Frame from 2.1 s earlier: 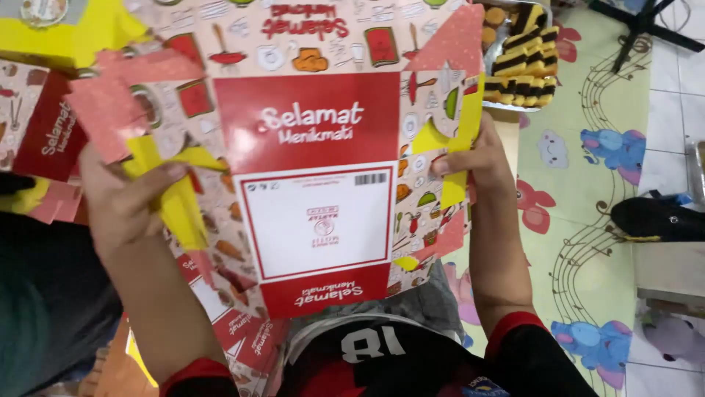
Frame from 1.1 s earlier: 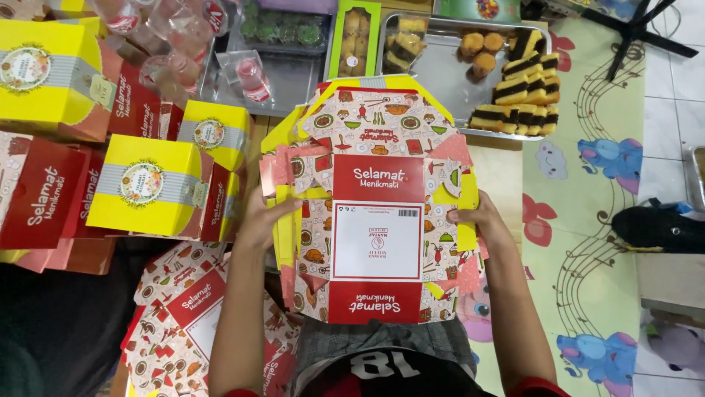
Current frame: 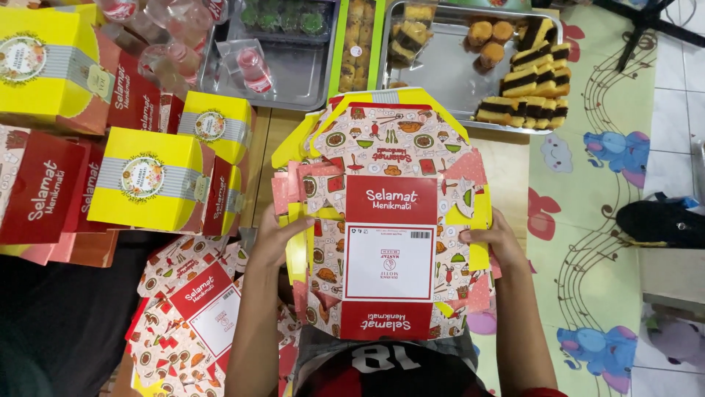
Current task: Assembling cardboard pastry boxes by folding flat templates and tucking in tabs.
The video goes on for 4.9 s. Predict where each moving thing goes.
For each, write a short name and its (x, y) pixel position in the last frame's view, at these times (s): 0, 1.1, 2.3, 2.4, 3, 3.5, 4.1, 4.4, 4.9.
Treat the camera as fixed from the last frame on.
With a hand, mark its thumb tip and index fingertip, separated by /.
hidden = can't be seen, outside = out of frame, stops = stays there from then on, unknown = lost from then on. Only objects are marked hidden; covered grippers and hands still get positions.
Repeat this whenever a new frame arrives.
stack of flat yellow and pink box templates: (386, 215) (399, 144) (437, 224) (433, 219) (436, 204) (428, 207) (417, 203) (413, 192) (418, 204)
red food-patterned cardboard pastry box: (390, 215) (407, 155) (440, 221) (434, 214) (432, 204) (427, 207) (416, 204) (408, 188) (422, 200)
left hand: (312, 224)/(300, 199) (326, 146)/(320, 117) (434, 168)/(439, 156) (427, 161)/(428, 147) (410, 206)/(408, 181) (342, 231)/(317, 218) (345, 237)/(311, 220) (343, 231)/(311, 214) (365, 250)/(358, 216)
right hand: (461, 237)/(467, 207) (461, 204)/(474, 179) (416, 277)/(411, 272) (411, 269)/(405, 263) (406, 257)/(398, 269) (535, 210)/(535, 208) (440, 171)/(448, 151) (377, 184)/(387, 157) (505, 263)/(480, 222)

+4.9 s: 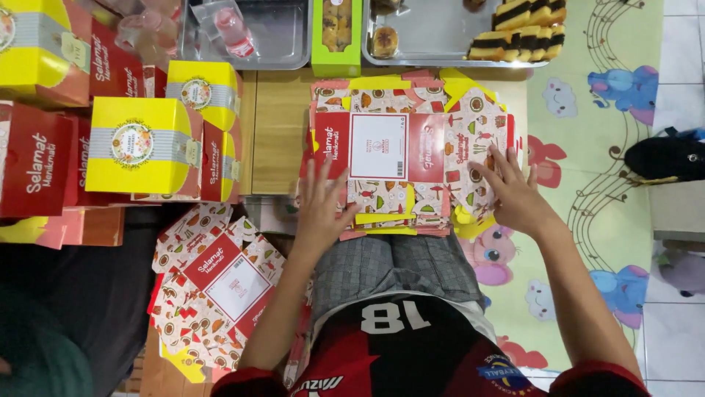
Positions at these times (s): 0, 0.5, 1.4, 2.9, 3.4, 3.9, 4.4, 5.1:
red food-patterned cardboard pastry box: (414, 148) (417, 162) (382, 167) (380, 140) stops
left hand: (360, 203)/(349, 169) (384, 222)/(391, 191) (307, 143)/(315, 147) (327, 188)/(308, 161) (342, 181)/(333, 157) (340, 208)/(329, 187) (343, 239)/(331, 221) (364, 228)/(342, 196)
right hand: (504, 206)/(476, 166) (514, 221)/(490, 179) (426, 193)/(458, 136) (419, 195)/(421, 172) (339, 229)/(359, 183) (364, 195)/(368, 169) (376, 188)/(372, 165) (375, 186)/(371, 164)

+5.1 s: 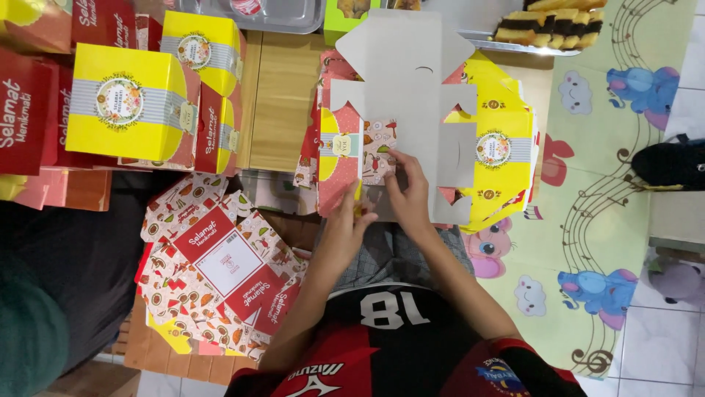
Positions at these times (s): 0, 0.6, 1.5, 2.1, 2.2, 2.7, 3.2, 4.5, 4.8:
left hand: (374, 215)/(354, 180) (352, 218)/(316, 181) (358, 175)/(353, 153) (366, 173)/(366, 148) (366, 170)/(364, 147) (362, 161)/(358, 147) (362, 158)/(363, 147) (453, 202)/(448, 201) (427, 202)/(432, 200)
right hand: (389, 172)/(388, 149) (386, 171)/(389, 148) (372, 165)/(373, 147) (372, 164)/(371, 152) (369, 164)/(369, 155) (368, 162)/(366, 156) (364, 167)/(365, 163) (484, 160)/(465, 144) (443, 148)/(442, 141)

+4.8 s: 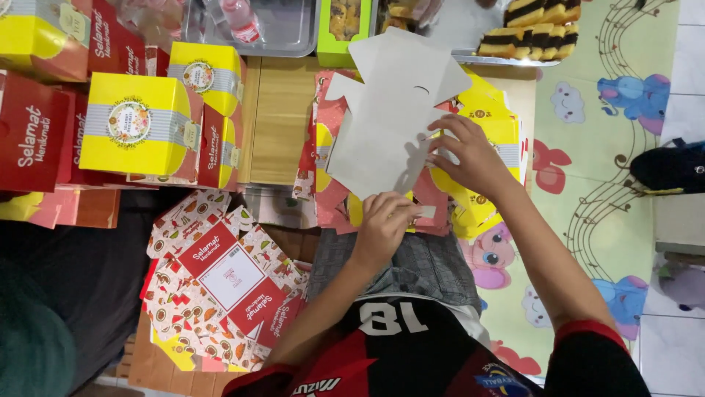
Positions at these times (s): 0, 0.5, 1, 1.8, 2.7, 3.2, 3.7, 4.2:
red food-patterned cardboard pastry box: (388, 121) (388, 128) (389, 129) (390, 130) (389, 136) stops
left hand: (417, 211)/(422, 208) (377, 182)/(375, 179) (382, 175)/(378, 163) (372, 193)/(362, 178) (361, 195)/(327, 169) (364, 205)/(324, 178) (372, 180)/(368, 176) (371, 182)/(367, 180)
right hand: (431, 158)/(430, 151) (398, 161)/(392, 161) (398, 162)/(390, 163) (395, 160)/(392, 162) (388, 186)/(378, 183) (446, 191)/(421, 164) (447, 178)/(431, 173) (451, 174)/(430, 168)

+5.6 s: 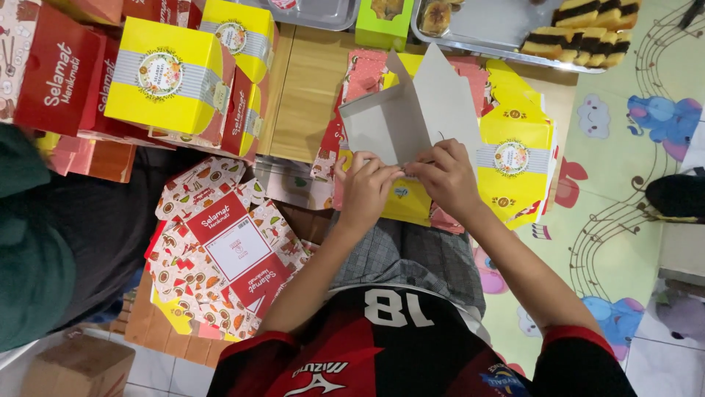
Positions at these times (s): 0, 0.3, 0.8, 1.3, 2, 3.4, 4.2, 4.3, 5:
red food-patterned cardboard pastry box: (408, 126) (408, 124) (406, 122) (407, 123) (408, 123) (414, 153) (418, 175) (418, 182) (419, 199)
left hand: (404, 172)/(400, 173) (402, 175)/(398, 165) (395, 171)/(397, 166) (395, 168)/(395, 165) (392, 169)/(385, 152) (367, 138)/(365, 127) (372, 160)/(377, 151) (374, 162)/(378, 154) (377, 172)/(383, 165)
right hand: (411, 163)/(408, 165) (410, 165)/(408, 161) (415, 166)/(412, 159) (412, 164)/(410, 159) (413, 162)/(414, 155) (406, 90)/(412, 88) (425, 138)/(414, 143) (422, 142)/(410, 144) (422, 170)/(415, 162)

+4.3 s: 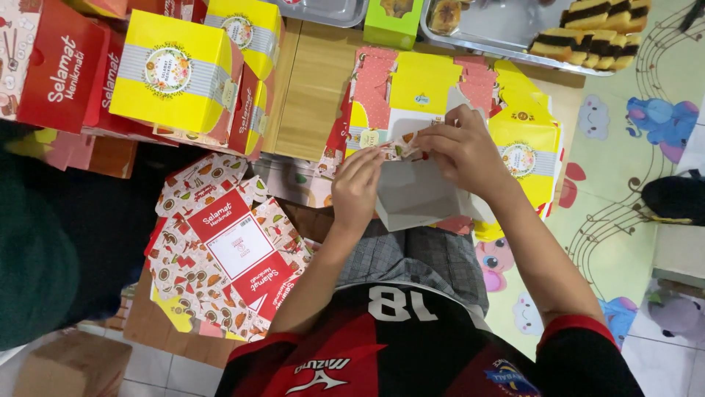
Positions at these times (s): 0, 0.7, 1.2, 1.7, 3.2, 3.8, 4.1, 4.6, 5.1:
red food-patterned cardboard pastry box: (424, 181) (425, 198) (429, 199) (435, 197) (441, 142) (439, 146) (444, 148) (443, 148) (435, 143)
left hand: (379, 160)/(384, 152) (382, 171)/(389, 164) (381, 169)/(388, 165) (383, 168)/(389, 162) (412, 143)/(416, 133) (418, 161)/(423, 156) (419, 159)/(429, 157) (421, 168)/(436, 163) (416, 172)/(422, 177)
right hand: (428, 141)/(416, 143) (427, 169)/(420, 161) (430, 157)/(427, 156) (424, 156)/(423, 146) (475, 160)/(467, 153) (464, 165)/(455, 159) (471, 168)/(462, 163) (461, 172)/(460, 168) (441, 184)/(440, 179)

